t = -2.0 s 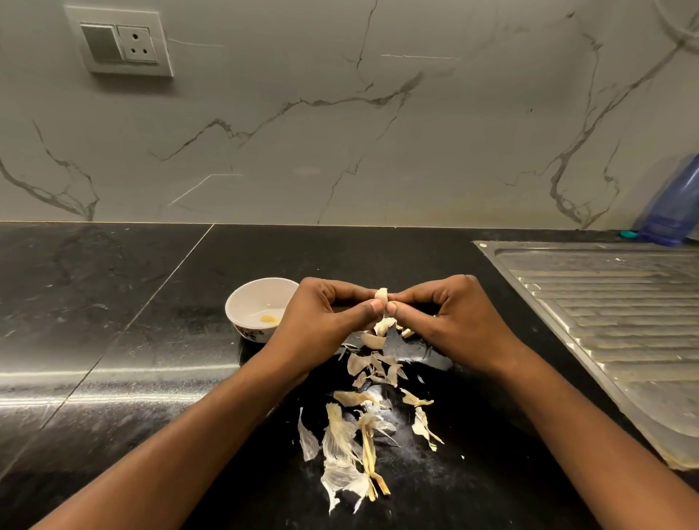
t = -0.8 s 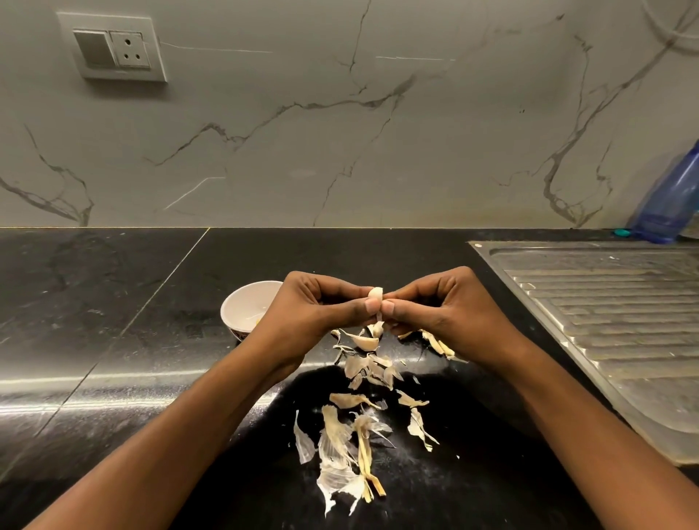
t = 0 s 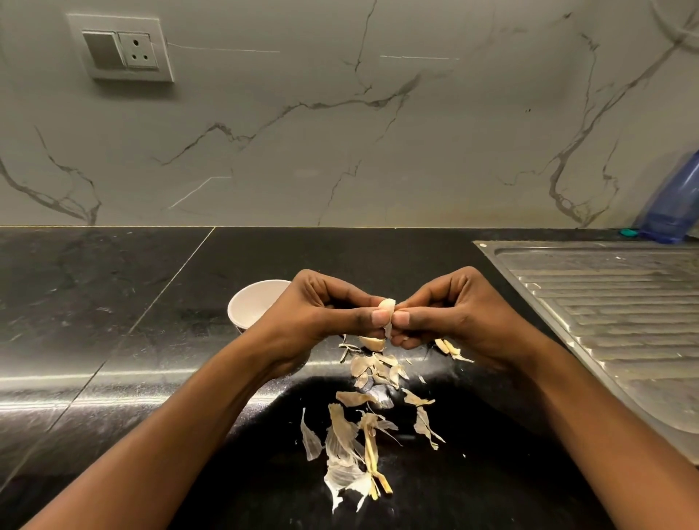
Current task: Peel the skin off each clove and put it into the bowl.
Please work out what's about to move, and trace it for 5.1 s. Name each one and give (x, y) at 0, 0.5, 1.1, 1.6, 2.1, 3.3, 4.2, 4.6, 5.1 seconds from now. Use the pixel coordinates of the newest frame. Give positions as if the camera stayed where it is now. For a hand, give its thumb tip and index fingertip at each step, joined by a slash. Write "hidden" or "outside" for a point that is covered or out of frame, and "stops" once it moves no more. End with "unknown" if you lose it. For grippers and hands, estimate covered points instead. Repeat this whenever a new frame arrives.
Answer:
garlic clove: (387, 308) (384, 311) (382, 313) (382, 299) (382, 300) (384, 296) (382, 295) (380, 303) (373, 296)
left hand: (376, 319)/(383, 307) (374, 319)/(378, 308) (374, 324)/(379, 311) (368, 305)/(381, 295) (371, 311)/(382, 296) (375, 306)/(386, 290) (371, 300)/(385, 290) (376, 313)/(378, 295) (370, 309)/(373, 284)
right hand: (402, 320)/(394, 318) (394, 318)/(391, 318) (393, 324)/(390, 322) (397, 308)/(392, 305) (394, 308)/(389, 305) (396, 303)/(390, 305) (397, 299)/(394, 301) (393, 306)/(391, 309) (392, 313)/(392, 312)

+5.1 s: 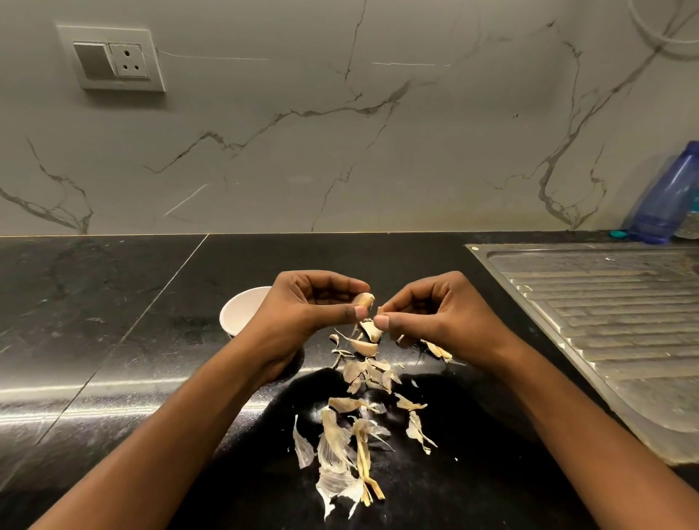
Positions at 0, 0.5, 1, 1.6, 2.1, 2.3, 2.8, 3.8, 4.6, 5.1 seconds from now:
garlic clove: (364, 302) (369, 309) (369, 325) (369, 317) (369, 313) (365, 310) (374, 308) (369, 304) stops
left hand: (361, 315)/(364, 290) (363, 316)/(367, 296) (366, 326)/(369, 311) (364, 322)/(367, 306) (364, 318)/(367, 302) (360, 314)/(361, 296) stops
right hand: (383, 318)/(384, 317) (385, 318)/(381, 306) (374, 330)/(367, 333) (368, 317)/(373, 334) (370, 310)/(375, 331) (371, 311)/(367, 318) (385, 308)/(374, 306) (380, 312)/(373, 309) stops

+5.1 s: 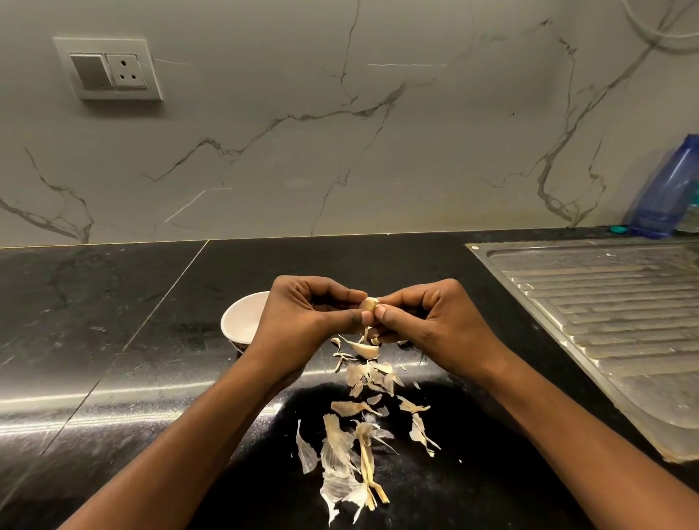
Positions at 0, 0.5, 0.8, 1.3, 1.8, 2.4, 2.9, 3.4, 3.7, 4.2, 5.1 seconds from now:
garlic clove: (369, 305) (368, 299) (366, 301) (365, 299) (365, 302) (362, 294) (368, 304) (368, 306) (362, 296) (349, 283) (368, 302)
left hand: (366, 319)/(363, 299) (365, 314)/(361, 291) (364, 317)/(365, 287) (361, 312)/(362, 286) (365, 313)/(362, 292) (356, 307)/(355, 280) (359, 314)/(367, 292) (368, 317)/(372, 295) (357, 306)/(362, 284) (344, 292)/(347, 269) (364, 313)/(359, 293)
right hand: (379, 312)/(370, 308) (384, 306)/(376, 300) (381, 306)/(377, 303) (386, 298)/(383, 299) (384, 305)/(379, 303) (396, 302)/(386, 298) (380, 309)/(378, 300) (380, 306)/(378, 307) (386, 303)/(382, 304) (392, 303)/(388, 305) (379, 310)/(374, 313)

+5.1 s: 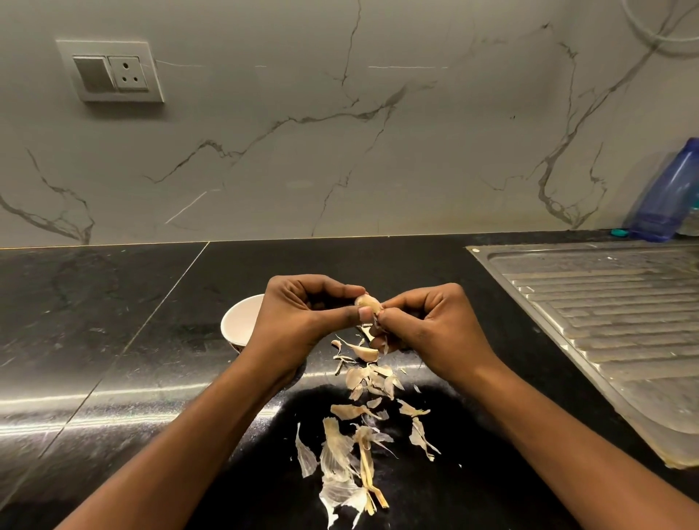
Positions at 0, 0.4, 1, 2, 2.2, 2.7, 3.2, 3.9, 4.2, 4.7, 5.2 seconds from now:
garlic clove: (368, 305) (363, 295) (371, 292) (370, 293) (371, 296) (373, 296) (368, 288) (358, 285) (359, 284) (373, 291) (376, 296)
left hand: (364, 316)/(359, 296) (359, 308)/(353, 287) (362, 308)/(359, 284) (364, 303)/(360, 288) (364, 306)/(361, 292) (368, 307)/(363, 292) (359, 302)/(361, 294) (351, 294)/(351, 278) (348, 291)/(353, 278) (359, 305)/(357, 288) (360, 308)/(362, 294)
right hand: (379, 313)/(375, 316) (384, 312)/(372, 308) (381, 300)/(373, 298) (381, 304)/(373, 300) (381, 304)/(374, 302) (384, 304)/(379, 308) (389, 303)/(385, 312) (378, 337)/(373, 325) (370, 361)/(374, 348) (383, 304)/(379, 303) (381, 313)/(378, 299)

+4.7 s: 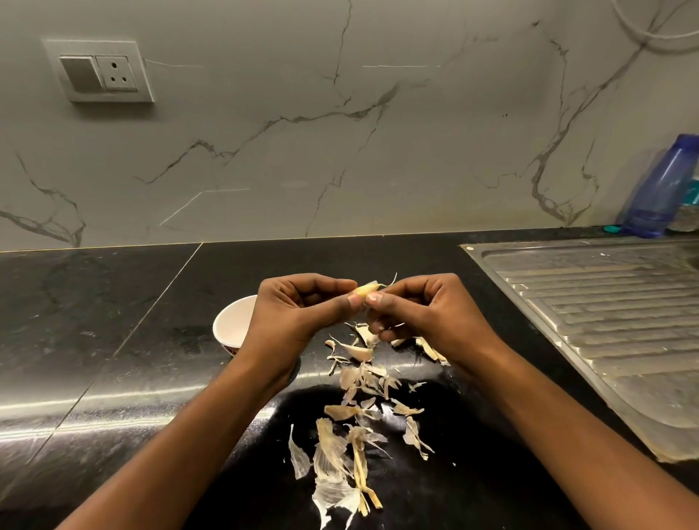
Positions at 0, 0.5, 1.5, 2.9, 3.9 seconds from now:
left hand: (351, 305)/(349, 287) (352, 308)/(354, 294) (354, 311)/(354, 300) (359, 309)/(359, 299) (355, 305)/(357, 283)
right hand: (375, 303)/(371, 302) (374, 312)/(371, 298) (371, 315)/(367, 303) (374, 317)/(368, 298) (375, 310)/(368, 318)

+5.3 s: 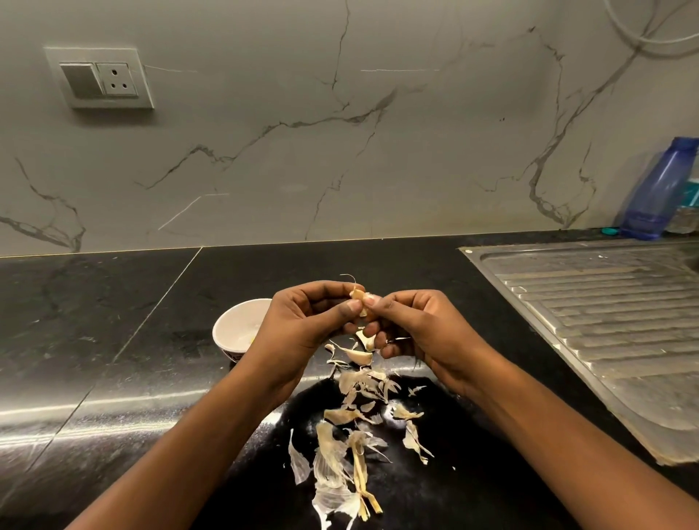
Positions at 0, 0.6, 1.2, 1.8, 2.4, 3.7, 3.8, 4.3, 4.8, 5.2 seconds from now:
garlic clove: (359, 297) (362, 307) (359, 299) (364, 304) (357, 296) (357, 310) (356, 312) (357, 320) (359, 307) (359, 309)
left hand: (352, 308)/(358, 289) (352, 308)/(359, 296) (348, 302)/(354, 288) (360, 310)/(359, 299) (343, 294)/(353, 287) (350, 300)/(360, 298) (350, 302)/(360, 302) (354, 312)/(360, 319) (348, 297)/(356, 291) (349, 298)/(355, 290)
right hand: (369, 298)/(362, 319) (371, 308)/(367, 318) (367, 314)/(361, 315) (371, 306)/(368, 321) (371, 311)/(361, 310) (373, 322)/(371, 312) (373, 321)/(371, 308) (371, 323)/(367, 318) (372, 320)/(364, 321) (371, 322)/(360, 325)

